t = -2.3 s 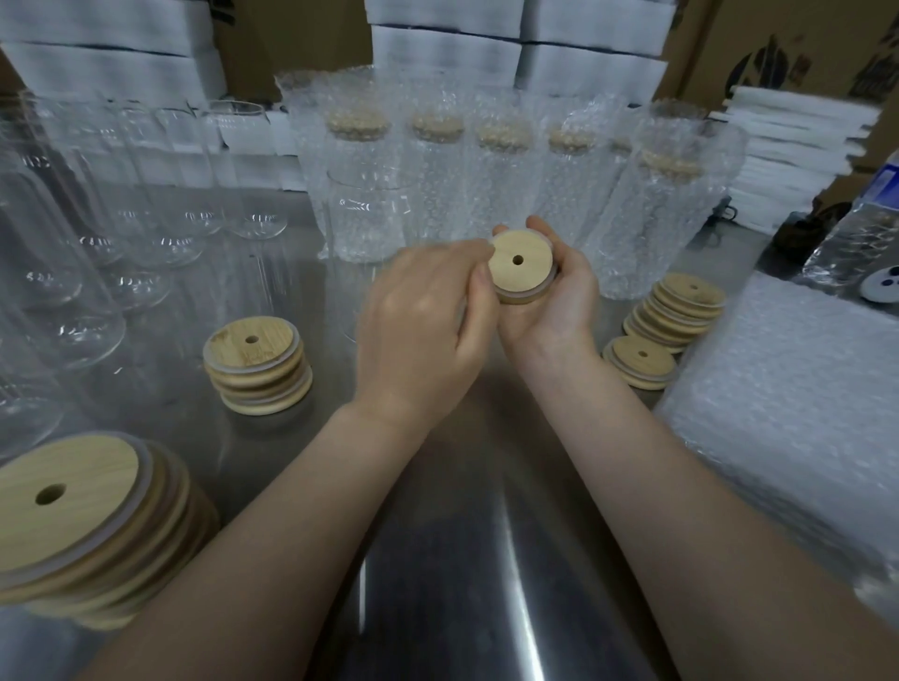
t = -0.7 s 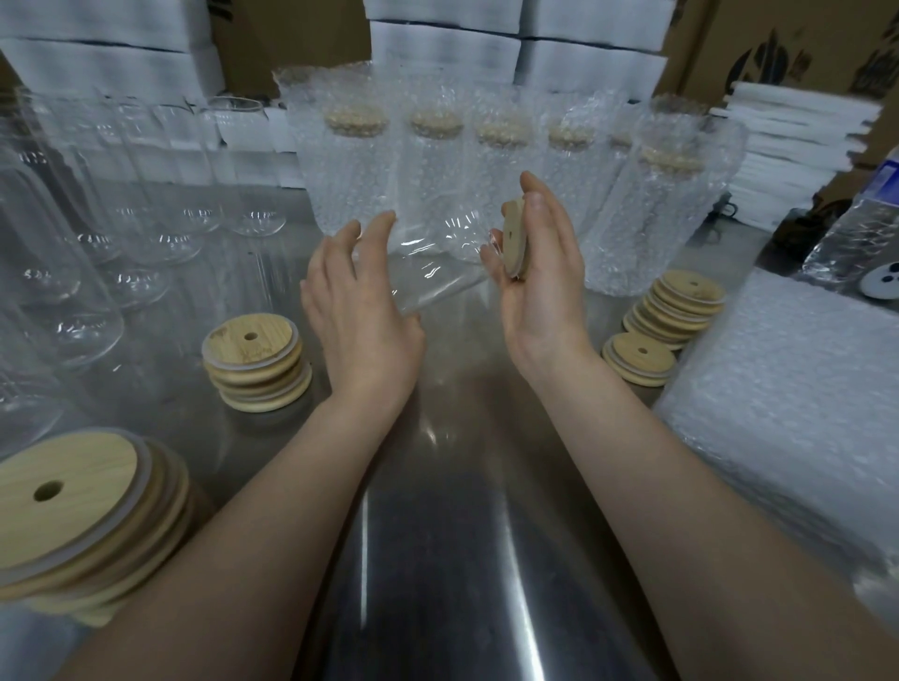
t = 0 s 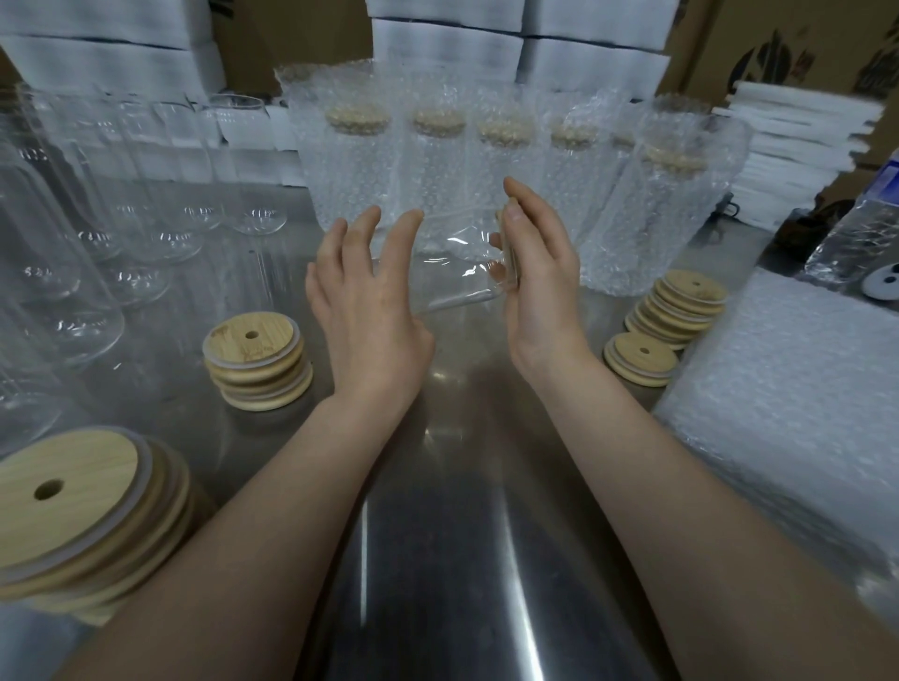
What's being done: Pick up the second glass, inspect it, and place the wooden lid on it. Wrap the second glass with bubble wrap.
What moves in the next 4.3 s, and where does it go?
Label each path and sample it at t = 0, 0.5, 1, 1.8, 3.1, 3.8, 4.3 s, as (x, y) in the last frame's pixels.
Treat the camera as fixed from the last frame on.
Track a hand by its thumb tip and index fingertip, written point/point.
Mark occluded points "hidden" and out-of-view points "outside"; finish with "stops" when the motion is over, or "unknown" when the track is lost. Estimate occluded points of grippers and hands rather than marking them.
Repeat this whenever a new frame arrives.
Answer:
round wooden lid: (507, 248) (505, 252) (499, 254) (412, 166) (353, 164) stops
clear drinking glass: (428, 263) (426, 264) (422, 264) (392, 237) (354, 252) stops
bubble wrap sleeve: hidden hidden (818, 354) (836, 374) (813, 341) (571, 319) (512, 323)
left hand: (388, 321)/(406, 214) (385, 319)/(408, 218) (383, 319)/(404, 216) (439, 285)/(345, 221) (449, 260)/(410, 171) (519, 348)/(519, 344) (488, 292)/(463, 316)
right hand: (502, 209)/(500, 183) (501, 220)/(498, 189) (493, 216)/(487, 187) (695, 275)/(705, 243) (729, 242)/(717, 189) (576, 233)/(574, 193) (461, 321)/(474, 267)

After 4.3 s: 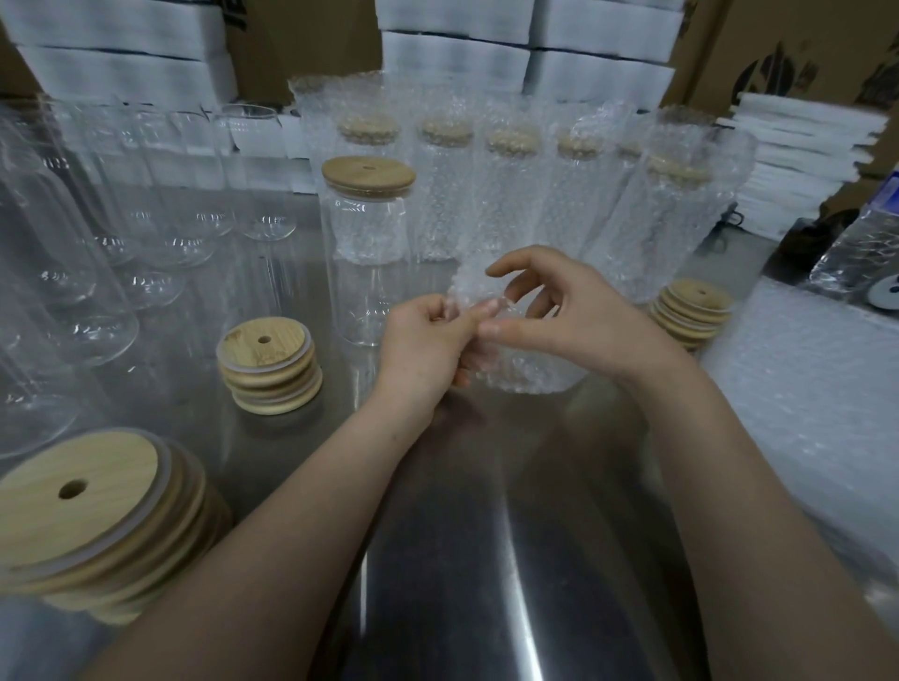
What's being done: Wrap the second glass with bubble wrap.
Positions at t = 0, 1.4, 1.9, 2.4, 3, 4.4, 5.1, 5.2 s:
round wooden lid: (368, 174) (368, 174) (368, 174) (417, 108) (555, 128) (621, 133) (621, 150) (614, 150)
clear drinking glass: (371, 260) (371, 260) (371, 260) (378, 198) (517, 253) (557, 232) (528, 231) (522, 230)
bubble wrap sleeve: (520, 330) (504, 295) (525, 309) (525, 313) (485, 308) (477, 290) stops
left hand: (496, 299)/(472, 322) (453, 330)/(464, 301) (447, 321)/(464, 321) (447, 329)/(457, 327) (450, 279)/(465, 303) (480, 317)/(477, 290) (518, 339)/(450, 256) (508, 334)/(443, 256)
right hand: (471, 327)/(483, 274) (565, 240)/(549, 229) (343, 231)/(396, 123) (350, 195)/(453, 103) (527, 193)/(548, 136) (562, 165)/(634, 125) (539, 175)/(633, 167) (524, 185)/(624, 163)

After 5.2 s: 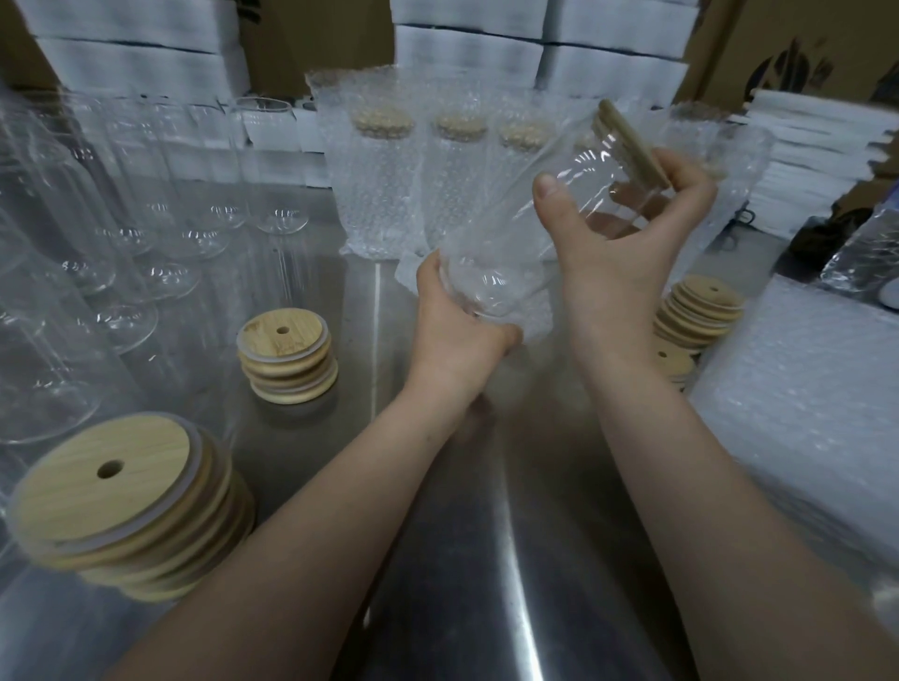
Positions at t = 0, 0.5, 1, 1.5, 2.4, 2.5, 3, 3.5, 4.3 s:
round wooden lid: (634, 146) (622, 151) (653, 176) (596, 160) (607, 155) (594, 157) (561, 158) (524, 189) (505, 176)
clear drinking glass: (541, 225) (541, 220) (556, 236) (523, 230) (528, 232) (517, 235) (513, 242) (499, 259) (493, 264)
bubble wrap sleeve: (486, 282) (500, 272) (506, 266) (498, 257) (495, 257) (488, 257) (490, 263) (487, 272) (493, 267)
left hand: (522, 329)/(458, 250) (479, 273)/(453, 241) (509, 323)/(490, 201) (531, 296)/(440, 187) (517, 351)/(425, 217) (511, 345)/(433, 237) (520, 313)/(455, 243) (524, 303)/(476, 257) (513, 298)/(467, 248)
right hand: (543, 180)/(642, 159) (536, 192)/(641, 157) (575, 170)/(649, 163) (517, 183)/(595, 148) (531, 185)/(610, 148) (522, 188)/(600, 146) (497, 209)/(573, 150) (469, 238)/(531, 177) (552, 173)/(548, 159)

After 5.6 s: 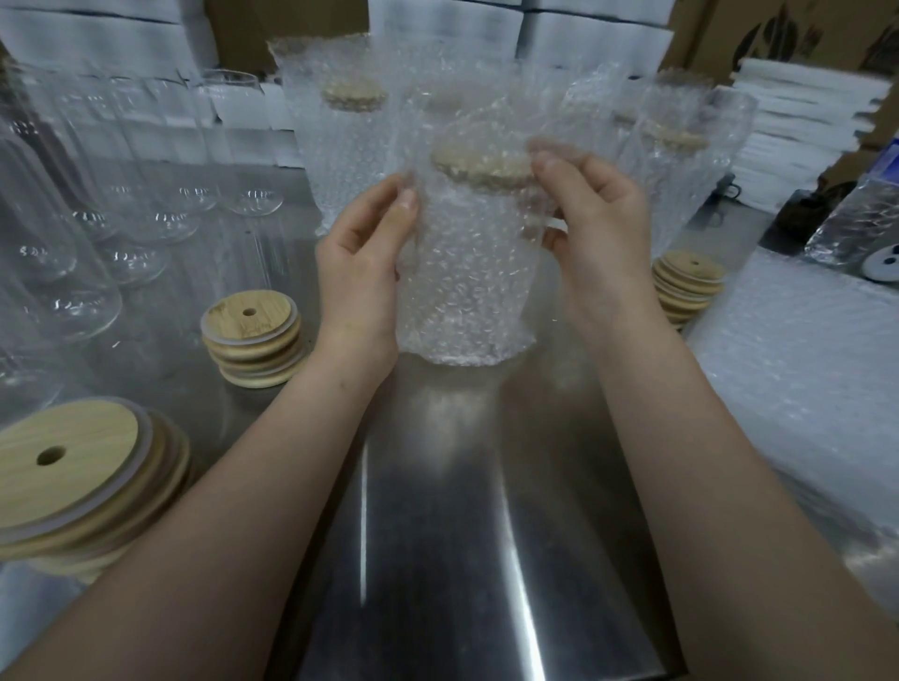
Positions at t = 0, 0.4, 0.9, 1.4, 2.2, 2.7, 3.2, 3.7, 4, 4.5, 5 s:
round wooden lid: (485, 166) (484, 171) (482, 173) (479, 174) (477, 173) (475, 168) (494, 169) (498, 169) (524, 152) (618, 138) (604, 129)
clear drinking glass: (471, 261) (471, 266) (468, 267) (465, 268) (465, 268) (464, 262) (475, 265) (476, 265) (495, 243) (581, 209) (569, 201)
bubble wrap sleeve: (471, 232) (470, 231) (468, 231) (465, 233) (465, 249) (464, 254) (473, 256) (475, 256) (493, 235) (578, 202) (568, 194)
left hand: (410, 204)/(409, 185) (423, 173)/(415, 161) (427, 149)/(423, 155) (393, 129)/(405, 152) (406, 198)/(410, 168) (407, 201)/(418, 171) (399, 182)/(455, 183) (388, 202)/(421, 214) (418, 255)/(433, 255) (424, 277)/(444, 276) (424, 280)/(444, 278)
right hand: (536, 167)/(524, 157) (530, 161)/(529, 150) (533, 164)/(536, 146) (532, 166)/(535, 143) (539, 199)/(540, 173) (539, 197)/(528, 189) (444, 177)/(508, 177) (437, 201)/(522, 166) (461, 160)/(551, 147) (556, 133)/(644, 141) (549, 137)/(635, 129)

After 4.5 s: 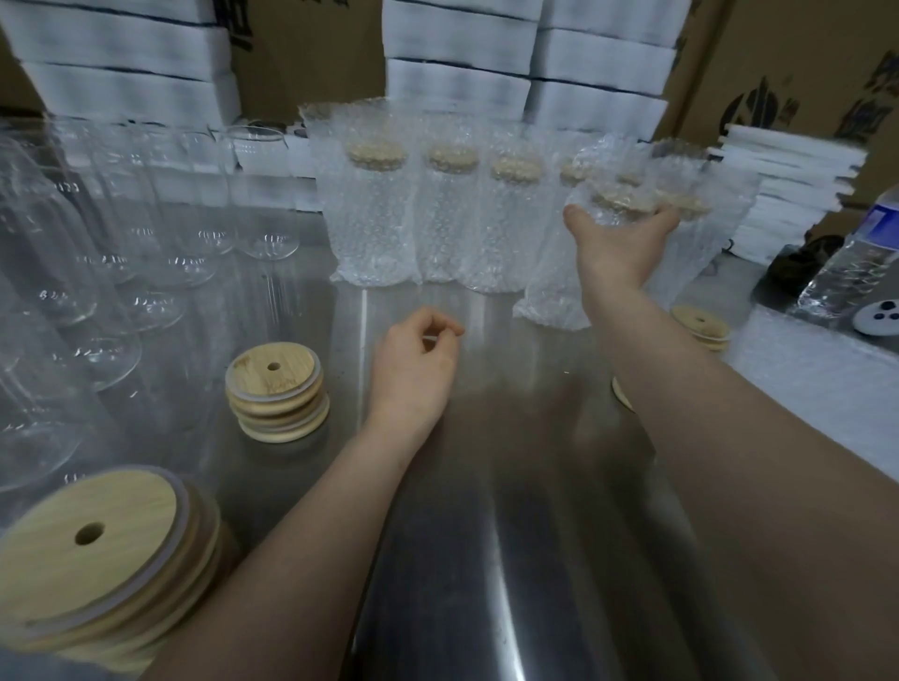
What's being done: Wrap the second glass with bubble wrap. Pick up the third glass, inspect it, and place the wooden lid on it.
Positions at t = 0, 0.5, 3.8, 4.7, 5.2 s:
round wooden lid: (624, 201) (610, 191) (602, 193) stops
clear drinking glass: (589, 264) (575, 255) (589, 241) stops
bubble wrap sleeve: (586, 257) (574, 248) (593, 231) stops
clear drinking glass: hidden hidden (353, 199) (524, 329) (508, 311)
left hand: (442, 331)/(462, 330) (441, 333)/(462, 332) (438, 331)/(456, 330) (564, 365)/(494, 276) (549, 371)/(487, 246)
right hand: (568, 197)/(649, 205) (560, 198)/(640, 193) (417, 73)/(425, 102) (555, 238)/(535, 250) (545, 244)/(524, 238)

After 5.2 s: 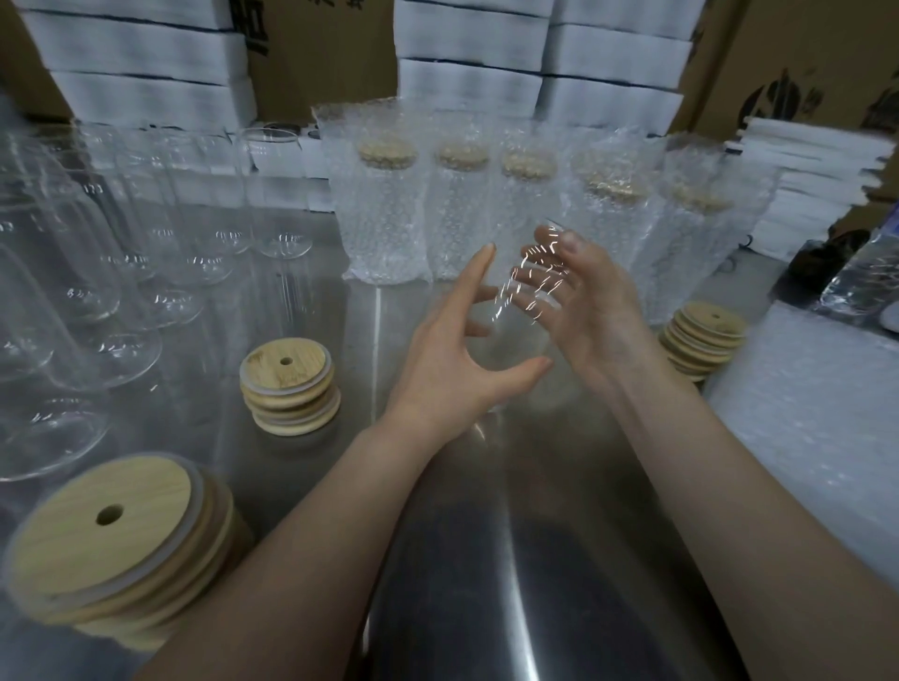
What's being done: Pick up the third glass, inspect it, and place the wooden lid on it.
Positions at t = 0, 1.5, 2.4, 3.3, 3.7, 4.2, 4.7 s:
clear drinking glass: (517, 306) (497, 299) (495, 297) (502, 294) (506, 299) (543, 330) (551, 340)
left hand: (557, 366)/(496, 241) (505, 348)/(462, 252) (506, 348)/(455, 252) (513, 345)/(460, 245) (544, 348)/(474, 249) (556, 358)/(541, 310) (521, 292)/(581, 345)
right hand: (554, 238)/(534, 233) (557, 237)/(547, 235) (529, 298)/(537, 238) (591, 217)/(540, 229) (569, 236)/(530, 226) (626, 242)/(539, 245) (642, 229)/(524, 243)

